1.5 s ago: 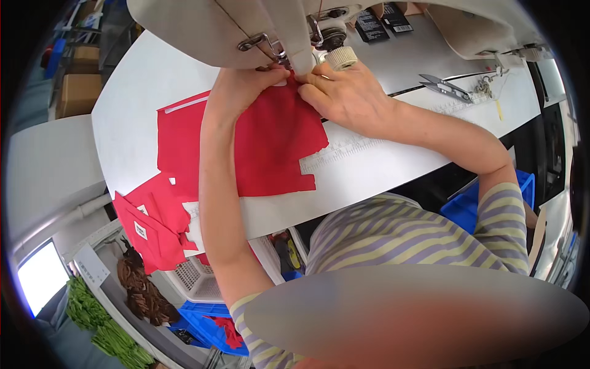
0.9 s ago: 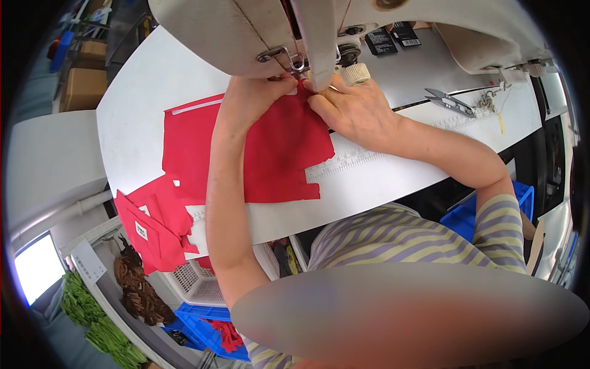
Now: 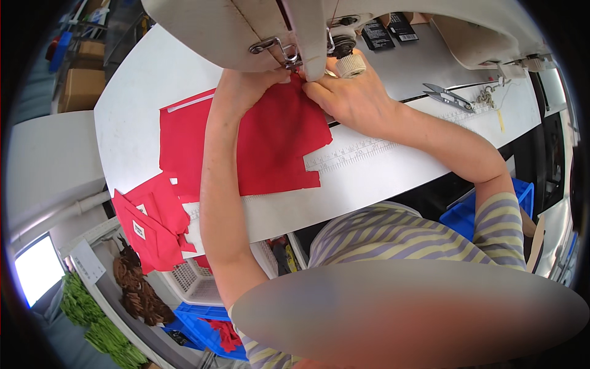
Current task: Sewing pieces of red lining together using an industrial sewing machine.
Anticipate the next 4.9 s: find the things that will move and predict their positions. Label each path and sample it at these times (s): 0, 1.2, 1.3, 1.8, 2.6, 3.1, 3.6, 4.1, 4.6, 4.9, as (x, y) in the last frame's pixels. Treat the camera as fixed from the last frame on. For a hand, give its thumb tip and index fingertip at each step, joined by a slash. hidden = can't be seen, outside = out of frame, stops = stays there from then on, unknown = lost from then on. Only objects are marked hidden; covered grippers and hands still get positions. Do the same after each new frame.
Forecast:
red lining piece with white strip: (251, 140) (227, 144) (227, 145) (223, 137) (232, 129) (239, 132) stops
black printed care label: (377, 35) (377, 35) (377, 35) (377, 35) (373, 32) (372, 27) (369, 80) (370, 88) (371, 90) (374, 92)
black barcode label: (402, 28) (402, 28) (402, 28) (402, 28) hidden hidden (395, 22) (401, 25) (401, 25) (393, 83)
left hand: (286, 74)/(283, 62) (298, 111)/(298, 100) (297, 111)/(297, 100) (294, 98)/(295, 88) (344, 121)/(344, 101) (383, 83)/(384, 83) (371, 77)/(380, 68) (373, 76)/(388, 73) (379, 76)/(391, 72) (377, 76)/(394, 76)
right hand: (323, 96)/(323, 95) (336, 89)/(318, 80) (335, 89)/(316, 80) (331, 85)/(312, 76) (384, 50)/(387, 42) (385, 40)/(386, 34) (405, 31)/(402, 25) (413, 32)/(411, 29) (409, 33)/(408, 27) (386, 128)/(393, 121)

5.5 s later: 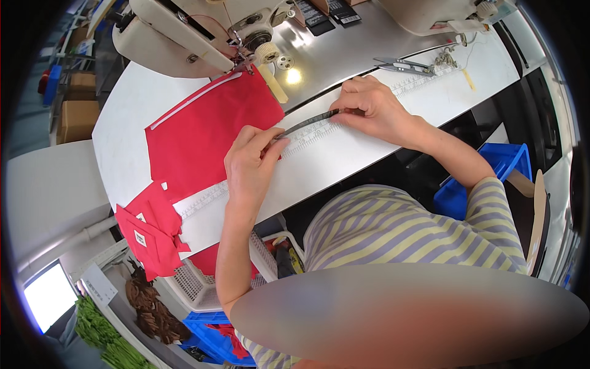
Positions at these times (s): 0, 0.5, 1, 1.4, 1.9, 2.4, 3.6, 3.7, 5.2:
red lining piece with white strip: (207, 134) (207, 134) (207, 134) (206, 135) (193, 138) (223, 144) stops
black printed care label: (305, 123) (305, 125) (306, 171) (314, 184) (267, 112) (250, 109) stops
black barcode label: (309, 121) (309, 123) (307, 169) (315, 183) (268, 111) hidden hidden hidden hidden
left hand: (284, 140)/(280, 127) (292, 137)/(285, 126) (295, 175)/(294, 172) (306, 189)/(304, 183) (263, 111)/(261, 107) (248, 101)/(246, 97) (249, 98)/(237, 80) (250, 97)/(238, 80) (247, 94)/(245, 92)
right hand: (338, 118)/(337, 111) (334, 118)/(334, 112) (305, 117)/(302, 109) (286, 109)/(290, 106) (273, 80)/(275, 75) (302, 137)/(283, 118) (298, 88)/(280, 83) (298, 89)/(280, 84) (298, 93)/(277, 88)

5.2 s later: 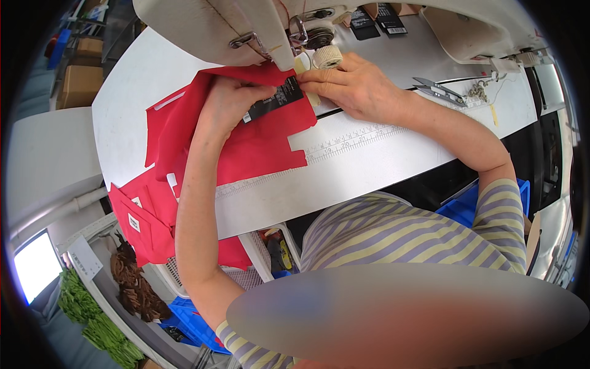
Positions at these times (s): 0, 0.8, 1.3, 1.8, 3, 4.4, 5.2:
red lining piece with white strip: (242, 138) (255, 129) (206, 131) (222, 124) (212, 115) (189, 97) (256, 156)
left hand: (272, 86)/(269, 82) (248, 98)/(235, 80) (269, 109)/(270, 97) (286, 131)/(293, 123) (284, 109)/(289, 100) (265, 78)/(275, 67) (248, 162)/(235, 147)
right hand: (327, 95)/(307, 85) (324, 97)/(305, 90) (321, 99)/(303, 91) (326, 97)/(303, 90) (328, 101)/(310, 97) (324, 76)/(308, 66) (320, 73)/(307, 62)

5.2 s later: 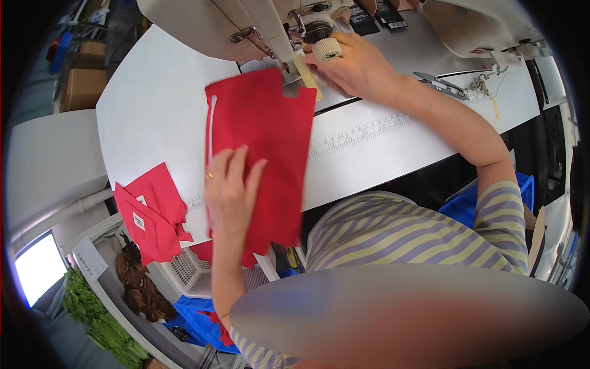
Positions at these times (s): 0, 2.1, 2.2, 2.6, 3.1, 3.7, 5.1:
red lining piece with white strip: (260, 152) (276, 167) (276, 165) (278, 162) (280, 157) (283, 151) (278, 153)
metal thread snips: (442, 85) (442, 85) (442, 85) (442, 85) (442, 85) (406, 94) hidden
left hand: (252, 159)/(239, 144) (291, 116)/(291, 91) (291, 113)/(291, 88) (287, 100)/(288, 81) (285, 92)/(286, 73) (247, 81)/(240, 75) (324, 213)/(325, 210)

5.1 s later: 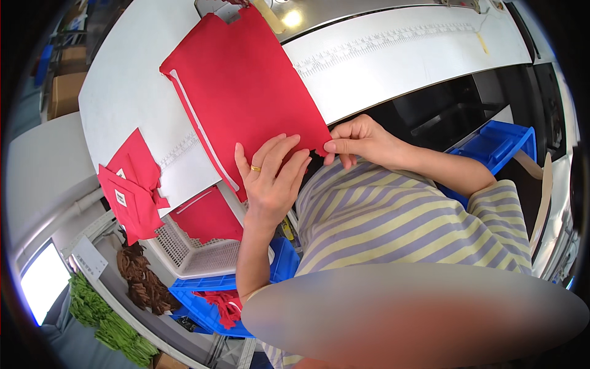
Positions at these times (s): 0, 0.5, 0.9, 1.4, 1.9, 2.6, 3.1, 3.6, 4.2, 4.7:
red lining piece with white strip: (247, 97) (251, 96) (245, 94) (232, 71) (217, 51) (197, 41) (174, 39) (174, 37) (206, 84) (212, 94)
left hand: (304, 159)/(303, 153) (312, 149)/(317, 141) (309, 151)/(314, 141) (294, 127)/(299, 109) (270, 81)/(276, 67) (248, 51)/(255, 35) (230, 25)/(243, 13) (234, 27)/(244, 15) (216, 86)/(202, 90) (245, 44)/(243, 46)
right hand: (327, 146)/(326, 157) (336, 151)/(336, 155) (345, 151)/(334, 142) (336, 122)/(328, 112) (310, 77)/(304, 71) (288, 36)/(275, 30) (286, 20)/(274, 13) (294, 28)/(273, 19) (287, 56)/(273, 40) (291, 86)/(274, 64)

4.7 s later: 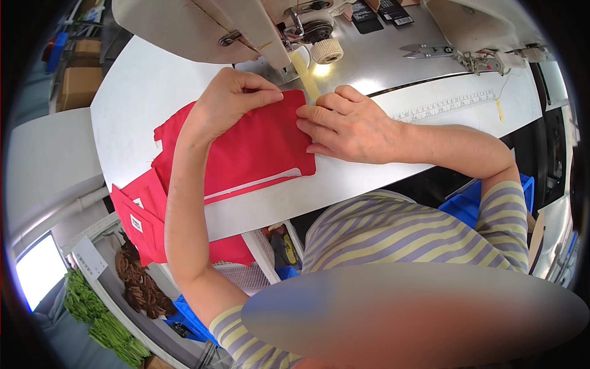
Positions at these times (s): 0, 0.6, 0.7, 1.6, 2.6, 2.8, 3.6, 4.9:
red lining piece with white strip: (242, 148) (224, 143) (222, 138) (227, 127) (227, 124) (225, 125) (226, 126) (189, 110)
left hand: (278, 98)/(274, 98) (282, 88)/(276, 88) (280, 79)/(273, 84) (296, 132)/(292, 124) (290, 139)/(298, 130) (288, 140)/(302, 128) (291, 137)/(303, 127) (266, 80)/(281, 67)
right hand: (318, 146)/(305, 124) (313, 132)/(304, 104) (311, 124)/(304, 96) (345, 130)/(332, 107) (310, 130)/(304, 140) (310, 123)/(308, 139) (323, 87)/(303, 76) (316, 70)/(301, 63)

